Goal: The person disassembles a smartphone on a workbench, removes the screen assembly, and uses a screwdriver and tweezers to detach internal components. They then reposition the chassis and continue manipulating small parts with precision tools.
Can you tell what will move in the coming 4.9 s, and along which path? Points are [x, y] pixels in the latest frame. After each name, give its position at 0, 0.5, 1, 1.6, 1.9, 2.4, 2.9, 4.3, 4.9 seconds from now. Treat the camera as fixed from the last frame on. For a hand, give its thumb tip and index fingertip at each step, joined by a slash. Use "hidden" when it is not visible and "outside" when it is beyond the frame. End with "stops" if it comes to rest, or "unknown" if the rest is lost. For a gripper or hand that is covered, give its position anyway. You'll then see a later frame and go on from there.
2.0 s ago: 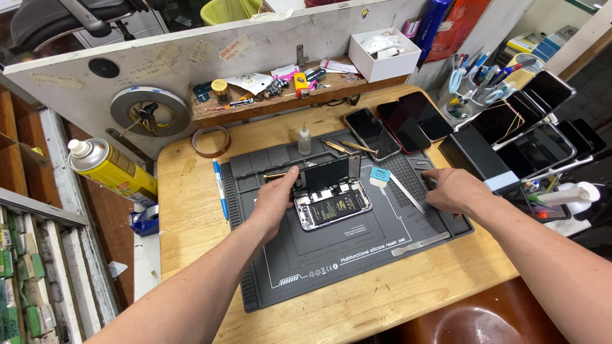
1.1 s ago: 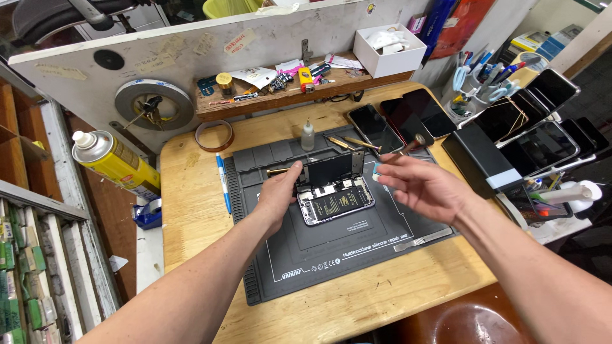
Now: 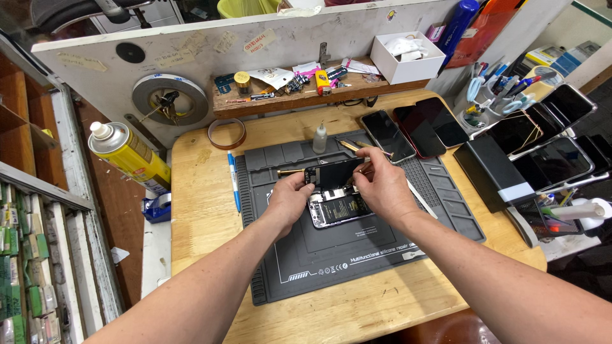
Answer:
copper precision screwdriver with red cap: [361, 170] [363, 170] [362, 170] [331, 165] [326, 165] [328, 165] [335, 166] [450, 193] [449, 187]
left hand: [311, 186]/[317, 181] [312, 185]/[317, 179] [311, 185]/[317, 179] [310, 185]/[316, 179] [300, 164]/[314, 179] stops
right hand: [357, 175]/[359, 156] [358, 176]/[359, 155] [357, 176]/[359, 157] [333, 172]/[344, 170] [332, 177]/[341, 172] [341, 176]/[333, 169] [337, 179]/[344, 174] [456, 199]/[460, 199] [449, 199]/[435, 180]

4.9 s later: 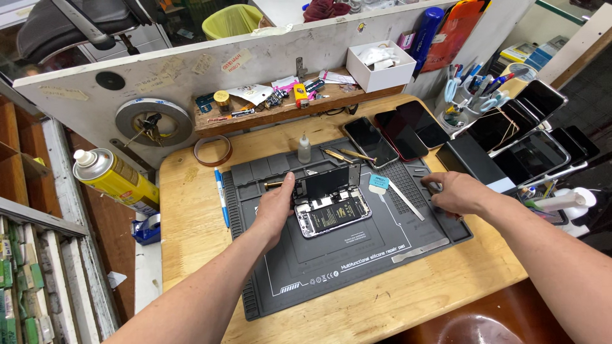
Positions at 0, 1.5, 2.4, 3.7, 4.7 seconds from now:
opened smartphone with raised screen: [331, 203] [325, 207] [319, 208] [315, 208] [312, 213]
copper precision screwdriver with red cap: [435, 188] [344, 181] [330, 189] [310, 183] [309, 177]
left hand: [291, 175]/[302, 193] [304, 192]/[307, 192] [303, 191]/[308, 192] [303, 193]/[307, 195] [298, 178]/[311, 190]
right hand: [436, 201]/[422, 182] [330, 188]/[329, 190] [326, 190]/[324, 176] [315, 195]/[320, 185] [320, 195]/[315, 188]

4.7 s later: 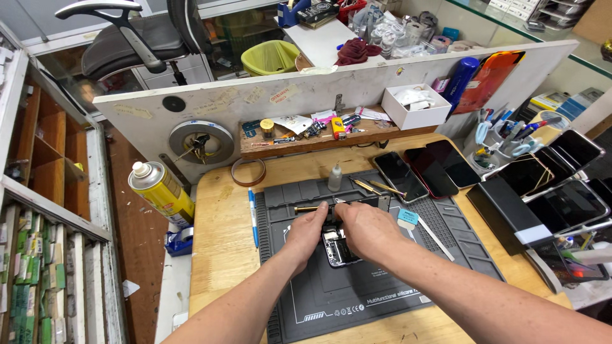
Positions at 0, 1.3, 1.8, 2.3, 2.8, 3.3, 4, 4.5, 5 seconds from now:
opened smartphone with raised screen: [336, 240] [354, 232] [355, 232] [353, 233] [354, 232] [354, 231] [356, 232] [349, 235] [354, 233]
copper precision screwdriver with red cap: [338, 204] [455, 218] [470, 225] [464, 231] [458, 226] [461, 226] [394, 216] [360, 225] [371, 219]
left hand: [325, 204]/[335, 217] [321, 204]/[329, 213] [320, 203]/[328, 212] [319, 203]/[326, 213] [320, 203]/[327, 214] [320, 203]/[328, 213] [320, 203]/[327, 213] [326, 221]/[331, 217] [327, 222]/[331, 218]
right hand: [348, 223]/[342, 216] [455, 216]/[458, 215] [473, 224]/[478, 227] [464, 240]/[461, 223] [459, 238]/[449, 216] [459, 236]/[451, 220] [388, 220]/[388, 222] [360, 220]/[361, 224] [377, 215]/[375, 213]

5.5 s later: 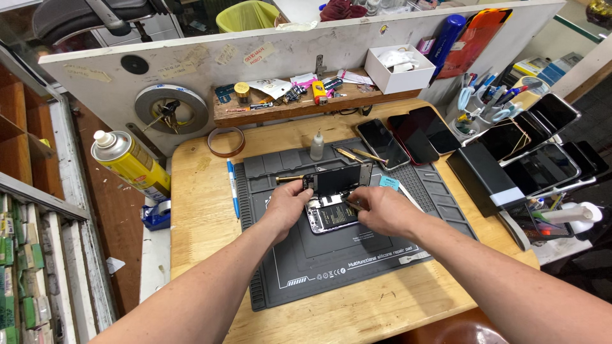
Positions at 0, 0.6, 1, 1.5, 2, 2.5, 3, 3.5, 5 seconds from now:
copper precision screwdriver with red cap: [355, 205] [347, 211] hidden hidden hidden [422, 191] [391, 199] [393, 197] [403, 211]
left hand: [311, 191]/[316, 186] [311, 192]/[317, 188] [311, 191]/[317, 187] [311, 191]/[316, 188] [310, 191]/[316, 189] [313, 186]/[319, 190] [305, 172]/[314, 183] stops
right hand: [360, 211]/[352, 199] [350, 213]/[340, 199] [348, 217]/[335, 197] [372, 214]/[359, 188] [435, 202]/[431, 180] [421, 200]/[420, 186] [388, 203]/[390, 200] [392, 204]/[398, 198] [350, 205]/[347, 200]

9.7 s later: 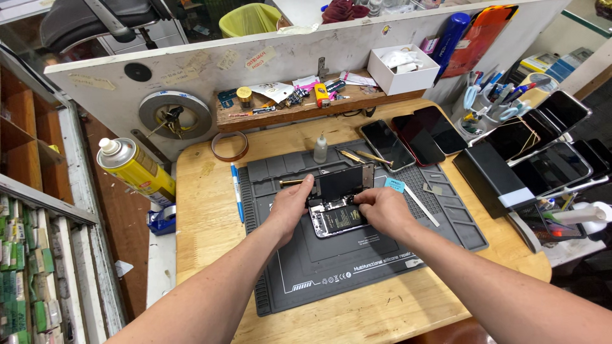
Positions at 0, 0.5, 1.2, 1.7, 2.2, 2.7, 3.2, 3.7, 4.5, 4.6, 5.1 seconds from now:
left hand: [310, 178]/[316, 185] [311, 178]/[318, 186] [311, 178]/[318, 187] [311, 178]/[318, 187] [311, 178]/[318, 186] [311, 178]/[317, 185] [316, 182]/[321, 190] [315, 192]/[320, 190] stops
right hand: [362, 207]/[356, 199] [357, 208]/[352, 202] [352, 208]/[350, 203] [353, 203]/[353, 202] [353, 203]/[354, 202] [354, 203]/[355, 202] [369, 198]/[369, 195] [349, 206]/[348, 201] [351, 204]/[354, 204] stops

